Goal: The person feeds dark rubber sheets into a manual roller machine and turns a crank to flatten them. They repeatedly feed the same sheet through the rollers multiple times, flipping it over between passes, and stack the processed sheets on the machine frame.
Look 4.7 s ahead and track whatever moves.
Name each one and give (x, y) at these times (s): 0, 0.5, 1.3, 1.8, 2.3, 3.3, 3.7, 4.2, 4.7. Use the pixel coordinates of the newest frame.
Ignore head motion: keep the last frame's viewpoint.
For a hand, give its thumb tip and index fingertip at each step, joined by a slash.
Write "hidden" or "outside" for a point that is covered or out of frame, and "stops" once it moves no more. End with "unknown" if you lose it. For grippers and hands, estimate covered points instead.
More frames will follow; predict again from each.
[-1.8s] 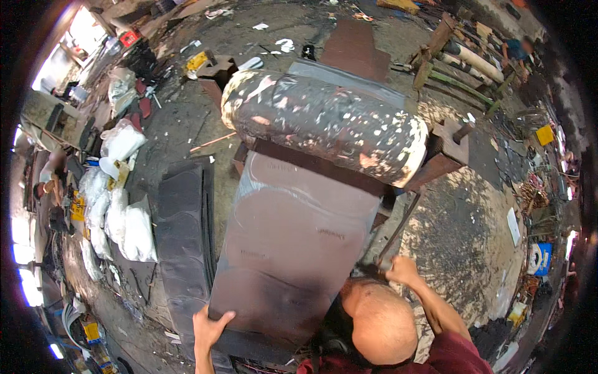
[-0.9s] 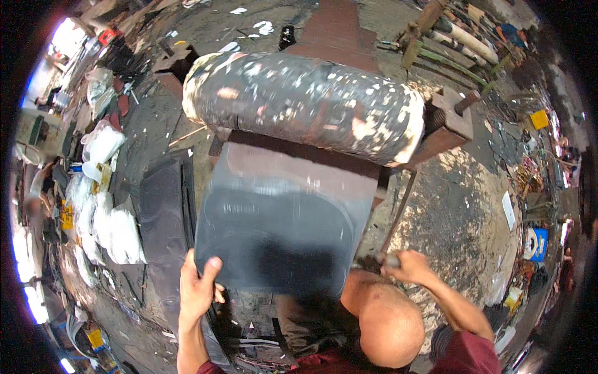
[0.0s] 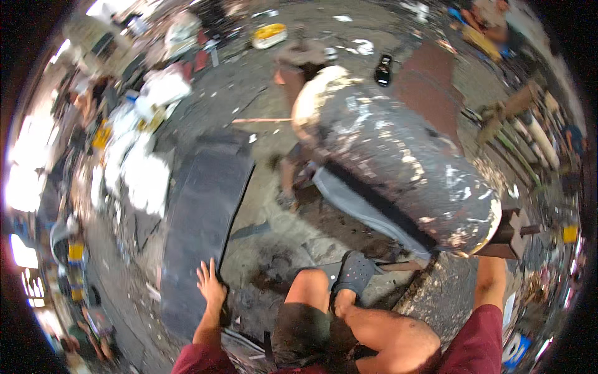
dark rubber sheet: (201, 238) (218, 216) (226, 326) (370, 272) (307, 279) (322, 251) (341, 225) (374, 205) (439, 99)
metal crank handle: (405, 288) (410, 272) (525, 221) (529, 205) (392, 293) (426, 335) (481, 303) (534, 253) (428, 263)
paint-flecked roller drum: (397, 164) (376, 171) (390, 143) (368, 170) (380, 157) (404, 158) (389, 163) (410, 158) (407, 169)
left hand: (223, 285)/(211, 259) (197, 240)/(172, 225) (164, 272)/(165, 286) (211, 276)/(206, 291) (196, 330)/(194, 319) (212, 331)/(202, 322) (230, 308)/(224, 294) (319, 189)/(320, 190) (214, 269)/(201, 243)
right hand: (490, 203)/(498, 199) (406, 284)/(410, 279) (525, 234)/(533, 227) (527, 181)/(529, 194) (386, 303)/(393, 300) (425, 346)/(427, 338) (476, 205)/(481, 196) (525, 265)/(530, 254) (420, 250)/(420, 248)

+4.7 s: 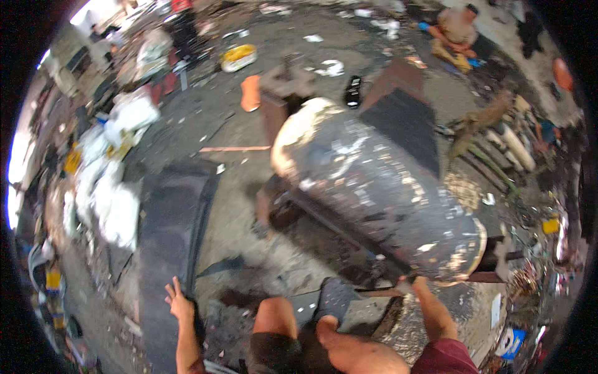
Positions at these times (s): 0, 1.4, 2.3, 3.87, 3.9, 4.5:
dark rubber sheet: (171, 257) (252, 321) (276, 312) (308, 291) (312, 293) (339, 275)
metal crank handle: (407, 280) (396, 264) (397, 268) (424, 261) (427, 259) (406, 263)
paint-flecked roller drum: (378, 192) (367, 162) (367, 162) (373, 194) (375, 194) (409, 204)
left hand: (191, 304)/(175, 279) (166, 342)/(161, 340) (190, 341)/(186, 342) (232, 342)/(229, 335) (232, 345)/(229, 336) (400, 164)/(408, 144)
right hand: (398, 269)/(397, 266) (396, 268)/(400, 262) (398, 273)/(398, 269) (426, 267)/(429, 253) (427, 267)/(430, 252) (398, 257)/(406, 248)

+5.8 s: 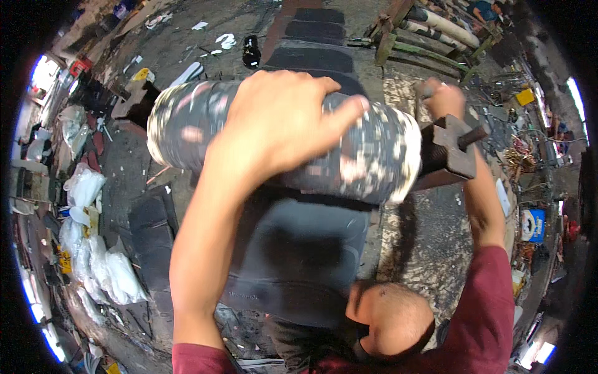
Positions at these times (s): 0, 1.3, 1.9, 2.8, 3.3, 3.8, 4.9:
dark rubber sheet: (299, 229) hidden hidden (309, 41) stops
dark rubber sheet: (154, 238) (154, 238) (154, 278) (187, 354) (250, 313) (263, 255) (314, 219)
metal crank handle: (426, 91) (501, 159) (494, 160) (484, 161) (487, 169) hidden (486, 146)
paint-flecked roller drum: (285, 150) (287, 118) (286, 117) (285, 116) (284, 121) (285, 142) (285, 114)
left hand: (351, 114)/(330, 76) (176, 309)/(171, 317) (159, 294)/(161, 307) (179, 334)/(174, 338) (217, 328)/(209, 330) (212, 286)/(198, 289) (211, 339)/(192, 328)
right hand: (425, 105)/(429, 97) (486, 147)/(495, 150) (507, 163)/(515, 155) (487, 146)/(495, 155) (490, 146)/(494, 165) (396, 168)/(401, 160) (488, 163)/(490, 148)

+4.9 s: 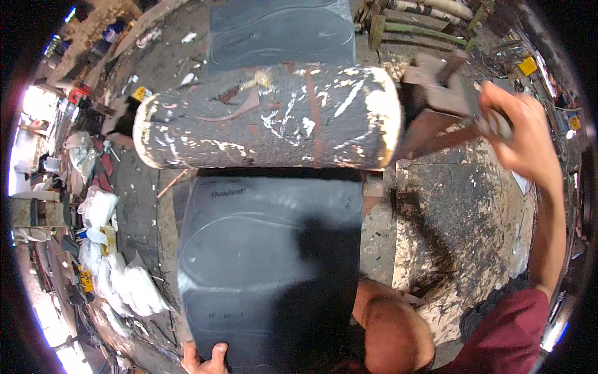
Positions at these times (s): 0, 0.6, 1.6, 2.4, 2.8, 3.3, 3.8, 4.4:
dark rubber sheet: (273, 238) (265, 294) (290, 209) (258, 52) stops
dark rubber sheet: (193, 241) (193, 241) (193, 241) (222, 274) (223, 287) (248, 308) (266, 278) (261, 270)
metal crank handle: (492, 123) (480, 215) (496, 233) (381, 229) (492, 178) (460, 99) (438, 71) (374, 187)
paint-flecked roller drum: (269, 118) (240, 166) (242, 142) (269, 134) (161, 266) (215, 189) (235, 157) (271, 158)
left hand: (223, 346)/(204, 336) (236, 359)/(222, 349) (217, 264)/(208, 254) (221, 295)/(202, 300) (209, 306)/(195, 311) (197, 349)/(202, 358) (201, 326)/(207, 340) (192, 165)/(184, 113)
right hand: (497, 143)/(496, 125) (485, 215)/(492, 202) (492, 235)/(486, 228) (387, 235)/(386, 227) (487, 187)/(478, 148) (469, 120)/(468, 93) (426, 71)/(428, 64) (374, 189)/(380, 185)

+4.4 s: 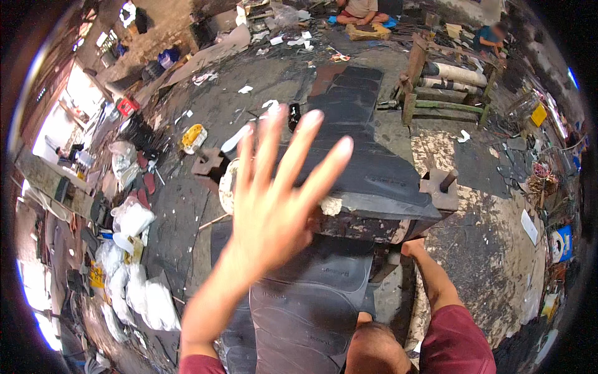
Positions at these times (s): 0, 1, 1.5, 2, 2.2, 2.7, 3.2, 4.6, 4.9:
dark rubber sheet: (360, 140) (362, 52) (352, 56) (365, 109) (365, 109) (365, 109) (365, 109) hidden hidden
dark rubber sheet: (308, 299) (308, 299) (308, 299) (308, 299) (308, 299) (319, 282) (322, 256) (346, 114) (346, 114)
dark rubber sheet: (234, 327) (234, 327) (234, 327) (234, 327) (234, 327) (234, 327) (234, 327) (246, 301) (219, 323)
metal crank handle: (400, 247) (394, 250) (394, 248) (393, 244) (394, 244) (432, 315) (467, 166) hidden hidden
paint-flecked roller drum: (327, 210) (322, 200) (322, 200) (322, 200) (322, 200) (325, 196) (325, 197) (337, 185) (331, 189)
left hand: (309, 197)/(328, 167) (265, 29)/(249, 24) (237, 24)/(219, 23) (326, 149)/(317, 128) (333, 149)/(317, 146) (323, 193)/(311, 167) (341, 180)/(331, 150) (238, 317)/(215, 323) (191, 363)/(191, 366)
right hand: (399, 249)/(404, 245) (395, 247)/(399, 240) (395, 247)/(399, 242) (398, 243)/(403, 235) (397, 250)/(402, 243) (440, 321)/(427, 314) (472, 168)/(472, 157) (436, 155)/(435, 152) (435, 155)/(437, 153)

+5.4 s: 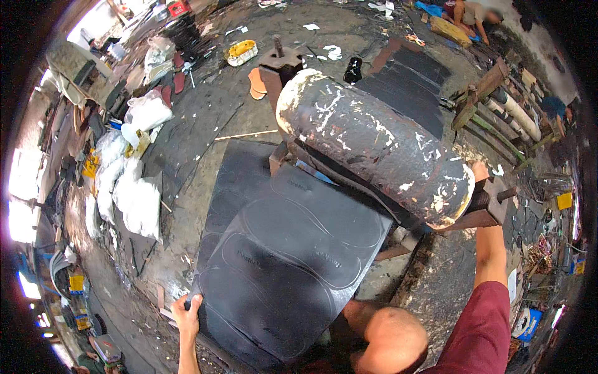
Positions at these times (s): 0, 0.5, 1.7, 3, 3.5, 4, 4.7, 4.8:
dark rubber sheet: (280, 276) (282, 266) (309, 258) (350, 213) (429, 93) stops
dark rubber sheet: (234, 187) (234, 187) (234, 187) (234, 187) (228, 233) (233, 211) (237, 259) (236, 258)
metal crank handle: hidden hidden (458, 300) hidden (479, 282) (500, 246) (501, 241) (501, 240)
paint-flecked roller drum: (376, 148) (376, 148) (374, 147) (338, 158) (387, 142) (392, 144) (383, 146) (383, 146)
left hand: (198, 298)/(197, 306) (192, 303)/(189, 308) (236, 288)/(233, 283) (271, 212)/(270, 201) (224, 253)/(207, 235) (227, 239)/(204, 226) (220, 261)/(200, 258) (215, 262)/(197, 261)
right hand: (464, 166)/(469, 162) (462, 170)/(466, 161) (458, 300)/(463, 293) (447, 202)/(452, 198) (475, 296)/(480, 286) (500, 241)/(511, 244) (502, 243)/(511, 236) (502, 242)/(511, 236)

